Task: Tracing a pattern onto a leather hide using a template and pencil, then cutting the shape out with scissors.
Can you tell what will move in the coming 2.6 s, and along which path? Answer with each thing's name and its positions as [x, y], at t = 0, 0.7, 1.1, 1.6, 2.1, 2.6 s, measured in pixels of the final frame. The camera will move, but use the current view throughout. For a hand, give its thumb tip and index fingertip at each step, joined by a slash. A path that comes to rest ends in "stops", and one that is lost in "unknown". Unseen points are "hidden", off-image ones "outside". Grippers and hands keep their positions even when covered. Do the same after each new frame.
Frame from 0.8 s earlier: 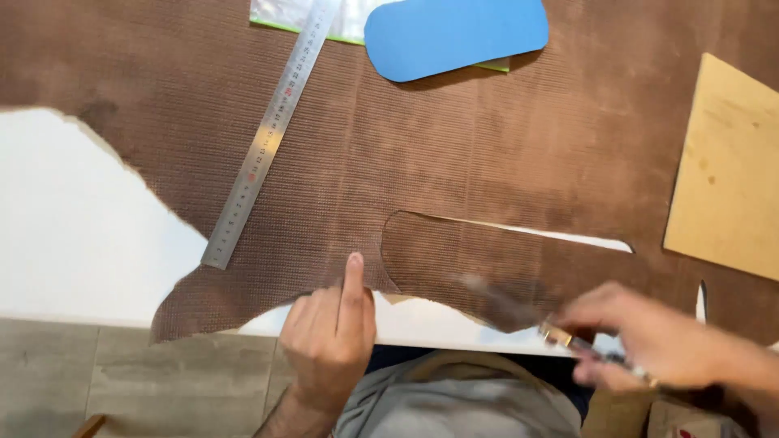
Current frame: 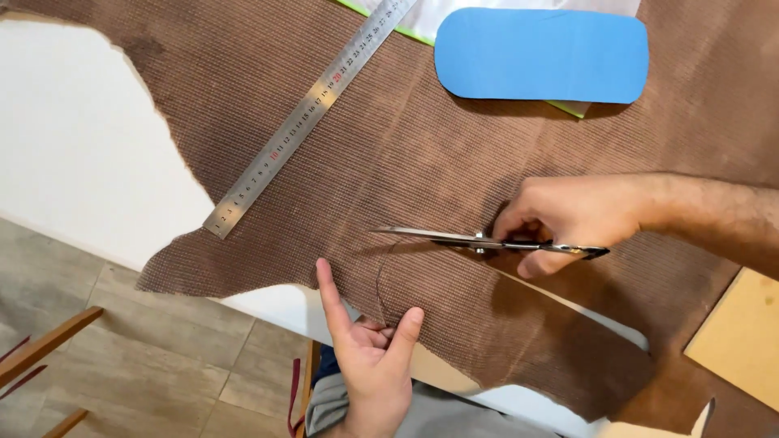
metal scissors with black handles: [493, 242] [487, 231] [486, 215] [463, 205] [469, 201] [453, 205]
left hand: [417, 308]/[317, 264] [412, 309]/[325, 255] [402, 305]/[315, 252] [408, 300]/[311, 251] [410, 298]/[306, 249] [412, 301]/[304, 250]
right hand: [525, 270]/[506, 266] [521, 245]/[533, 234] [537, 219]/[542, 199] [507, 210]/[506, 198] [526, 193]/[520, 178] [508, 198]/[501, 180]

